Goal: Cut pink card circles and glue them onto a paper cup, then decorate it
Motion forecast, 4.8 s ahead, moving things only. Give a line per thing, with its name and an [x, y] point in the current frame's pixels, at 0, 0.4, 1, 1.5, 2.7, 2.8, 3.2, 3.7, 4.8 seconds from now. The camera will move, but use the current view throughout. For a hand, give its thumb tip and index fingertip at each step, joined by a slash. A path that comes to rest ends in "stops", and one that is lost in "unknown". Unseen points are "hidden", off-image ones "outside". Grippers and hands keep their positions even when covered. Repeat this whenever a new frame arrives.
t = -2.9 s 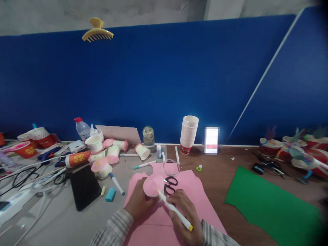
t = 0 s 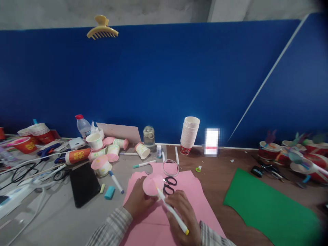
white marker with yellow end: hidden [170, 209] [168, 207] [169, 210] [172, 213] [173, 214] [174, 216] [171, 216] [176, 219]

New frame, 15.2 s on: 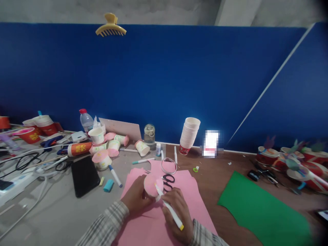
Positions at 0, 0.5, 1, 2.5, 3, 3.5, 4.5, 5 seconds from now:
white marker with yellow end: [170, 207] [168, 209] [169, 210] [172, 207] [171, 208] [170, 215] [167, 215] [167, 216]
right hand: [164, 207]/[161, 200] [163, 209]/[159, 201] [164, 211]/[159, 204] [165, 207]/[163, 199] [165, 208]/[162, 201] [164, 214]/[160, 208] [161, 214]/[156, 207] [162, 217]/[156, 209]

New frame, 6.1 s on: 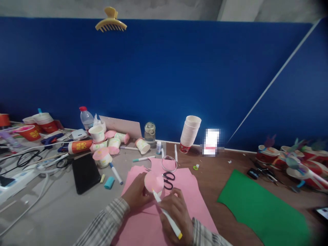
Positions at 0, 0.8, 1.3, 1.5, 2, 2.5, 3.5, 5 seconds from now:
white marker with yellow end: [167, 214] [169, 215] [168, 213] [171, 212] [175, 203] [171, 212] hidden [174, 201]
right hand: [162, 215]/[158, 208] [163, 213]/[159, 207] [162, 211]/[158, 205] [165, 211]/[161, 205] [169, 203]/[167, 197] [165, 211]/[161, 206] unknown

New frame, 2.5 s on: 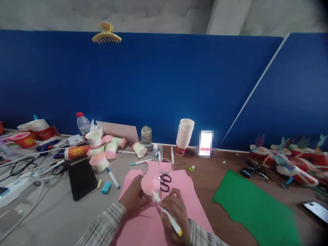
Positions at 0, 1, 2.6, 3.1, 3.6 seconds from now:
white marker with yellow end: [167, 213] hidden [169, 202] [170, 208] [170, 206]
left hand: [150, 197]/[152, 183] [150, 196]/[151, 184] [152, 198]/[152, 178] [148, 196]/[149, 176] [149, 197]/[147, 176]

